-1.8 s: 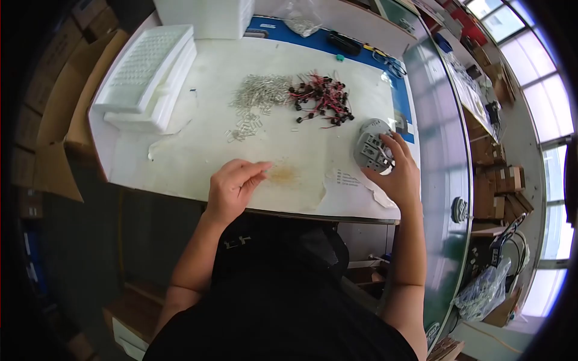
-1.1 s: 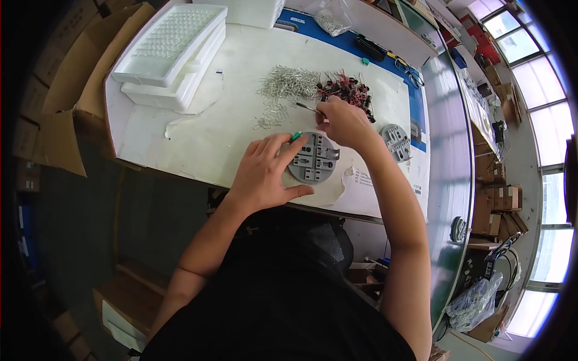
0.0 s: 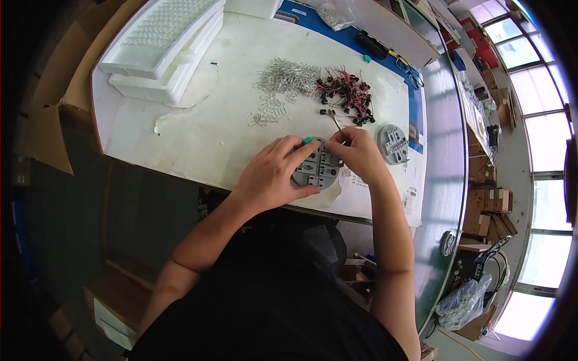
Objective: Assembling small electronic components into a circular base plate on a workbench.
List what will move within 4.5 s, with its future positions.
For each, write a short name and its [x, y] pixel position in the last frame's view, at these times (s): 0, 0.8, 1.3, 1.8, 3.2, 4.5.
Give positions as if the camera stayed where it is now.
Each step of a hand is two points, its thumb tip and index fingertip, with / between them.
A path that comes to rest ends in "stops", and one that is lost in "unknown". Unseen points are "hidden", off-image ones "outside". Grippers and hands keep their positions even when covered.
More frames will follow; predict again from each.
gray circular base plate: [315, 165] [312, 166] [312, 166] [318, 169] [324, 177] [323, 171]
slim metal tweezers: [339, 127] [346, 126] [347, 123] [346, 121] [369, 162] [343, 172]
small black component with red and black wires: hidden hidden hidden hidden [343, 165] [333, 178]
left hand: [313, 190]/[315, 142] [306, 162]/[309, 139] [304, 151]/[308, 135] [321, 156]/[324, 145] [334, 166]/[331, 160] [321, 176]/[316, 170]
right hand: [328, 144]/[334, 148] [331, 143]/[330, 147] [333, 131]/[328, 143] [334, 131]/[330, 138] [338, 171]/[345, 161] [338, 181]/[338, 173]

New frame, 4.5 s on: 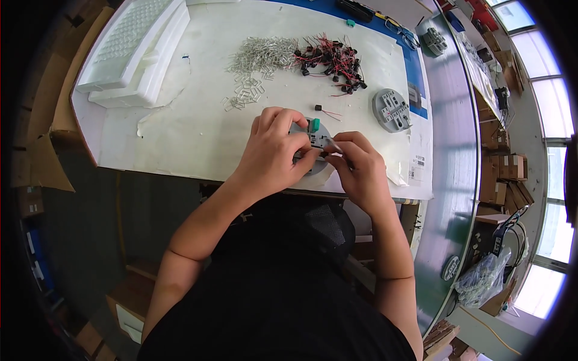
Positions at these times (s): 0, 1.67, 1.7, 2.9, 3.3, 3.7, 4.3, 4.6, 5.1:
gray circular base plate: [312, 147] [294, 147] [296, 147] [306, 147] [304, 147] [306, 146] [304, 152] [393, 123] [471, 205]
slim metal tweezers: [336, 146] [326, 145] [322, 146] [298, 151] [294, 147] [295, 148] hidden hidden hidden
left hand: [311, 153]/[305, 147] [288, 183]/[282, 116] [286, 185]/[281, 117] [291, 181]/[290, 120] [290, 179]/[290, 119] [294, 181]/[292, 119] [275, 163]/[285, 126] [276, 152]/[285, 142] [275, 145]/[275, 136]
right hand: [331, 157]/[330, 147] [337, 145]/[351, 162] [333, 147]/[348, 162] [307, 153]/[320, 163] [301, 154]/[321, 164] [307, 153]/[321, 162] [299, 182]/[308, 155] [398, 136]/[415, 120] [465, 140]/[480, 145]

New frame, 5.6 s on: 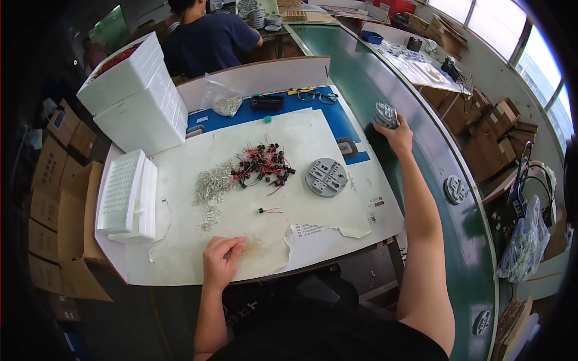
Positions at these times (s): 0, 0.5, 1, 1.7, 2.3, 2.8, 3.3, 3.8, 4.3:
gray circular base plate: [326, 177] [326, 177] [325, 176] [255, 246] [250, 247] [250, 247] [250, 247] [255, 243] [256, 243]
stack of gray circular base plates: [386, 117] [299, 140] [303, 134] stops
gray circular base plate: [387, 114] [299, 136] [303, 130] stops
slim metal tweezers: hidden [314, 125] [295, 152] [267, 194] [290, 227] [294, 236] [292, 235] [273, 247] [292, 218]
small black component with red and black wires: [261, 210] [261, 210] [261, 210] [261, 224] [261, 238] [268, 240] [271, 245] [279, 242] hidden
left hand: [241, 245]/[240, 240] [242, 242]/[241, 237] [249, 246]/[248, 239] [262, 253]/[244, 224] [250, 248]/[249, 235] [258, 250]/[255, 244] [253, 253]/[250, 250] [260, 247]/[253, 235] [263, 244]/[250, 226]
right hand: [374, 129]/[394, 110] [321, 154]/[297, 127] [335, 192]/[335, 160] [274, 211]/[271, 201] [263, 242]/[259, 235] [272, 247]/[271, 237] [274, 250]/[267, 239] [285, 246]/[281, 243] [274, 214]/[274, 236]

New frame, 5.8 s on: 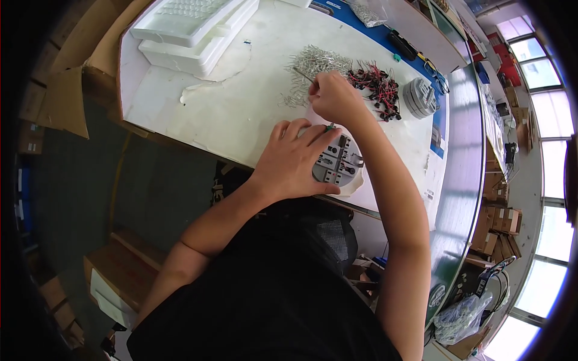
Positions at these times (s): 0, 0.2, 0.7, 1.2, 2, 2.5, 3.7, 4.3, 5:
slim metal tweezers: [304, 75] [321, 86] [365, 120] [362, 120] [362, 126] [350, 126] [344, 126] [344, 126] [380, 140]
left hand: [333, 189]/[335, 129] [332, 194]/[335, 133] [329, 195]/[335, 134] [329, 195]/[335, 134] [330, 195]/[335, 134] [329, 194]/[335, 135] [326, 193]/[333, 135] [343, 196]/[336, 139] [354, 156]/[345, 153]
right hand: [317, 95]/[316, 96] [333, 98]/[336, 95] [347, 144]/[357, 132] [348, 145]/[357, 132] [350, 139]/[353, 148] [343, 141]/[352, 151] [350, 147]/[353, 149] [348, 145]/[356, 147] [353, 155]/[355, 155]

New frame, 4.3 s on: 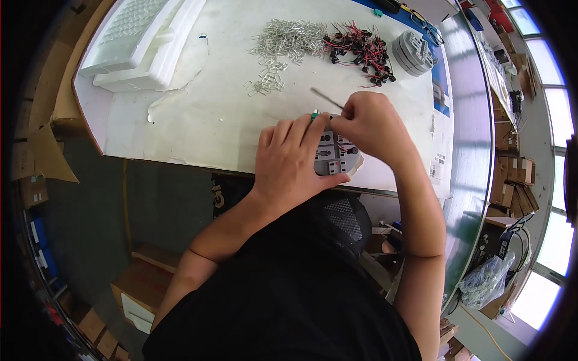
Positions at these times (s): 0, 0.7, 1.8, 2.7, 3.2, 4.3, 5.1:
slim metal tweezers: [331, 100] [372, 111] [349, 99] [340, 100] [333, 100] [363, 94] hidden
left hand: [343, 178]/[323, 117] [344, 138]/[333, 135] [329, 168]/[325, 110] [328, 169]/[322, 112] [325, 171]/[322, 113] [336, 139]/[333, 118] [321, 179]/[315, 100]
right hand: [339, 120]/[349, 120] [343, 135]/[346, 134] [344, 119]/[350, 126] [336, 120]/[344, 130] [333, 122]/[336, 130] [348, 91]/[340, 111] [357, 119]/[357, 133]

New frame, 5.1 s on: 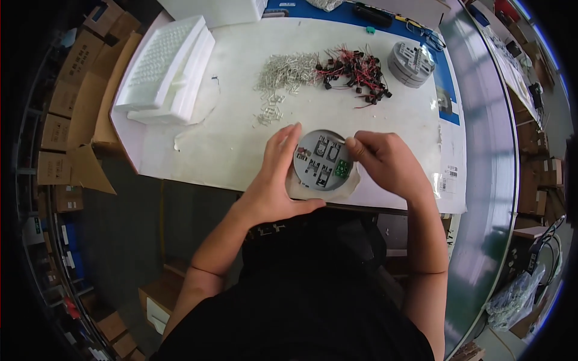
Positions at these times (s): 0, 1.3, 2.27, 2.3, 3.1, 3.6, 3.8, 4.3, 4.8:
gray circular base plate: [322, 161] [330, 160] [328, 158] [328, 159] [440, 127] [507, 185] stops
gray circular base plate: [414, 60] [414, 60] [414, 60] [414, 60] [414, 60] [414, 60] [414, 60] [370, 102] [326, 169]
slim metal tweezers: hidden [324, 167] [322, 166] [322, 166] [395, 97] [422, 71] [430, 63] [410, 77] [383, 95]
left hand: [322, 200]/[305, 128] [324, 197]/[310, 133] [331, 196]/[309, 134] [331, 196]/[309, 134] [277, 158]/[285, 149] [284, 160]/[288, 148] [284, 162]/[288, 150] [296, 166]/[289, 135] [325, 193]/[324, 151]
right hand: [347, 140]/[354, 154] [331, 167]/[349, 177] [332, 170]/[348, 177] [333, 171]/[349, 178] [459, 135]/[461, 125] [486, 120]/[485, 129] [426, 68]/[431, 80] [394, 106]/[398, 111] [382, 106]/[381, 96]

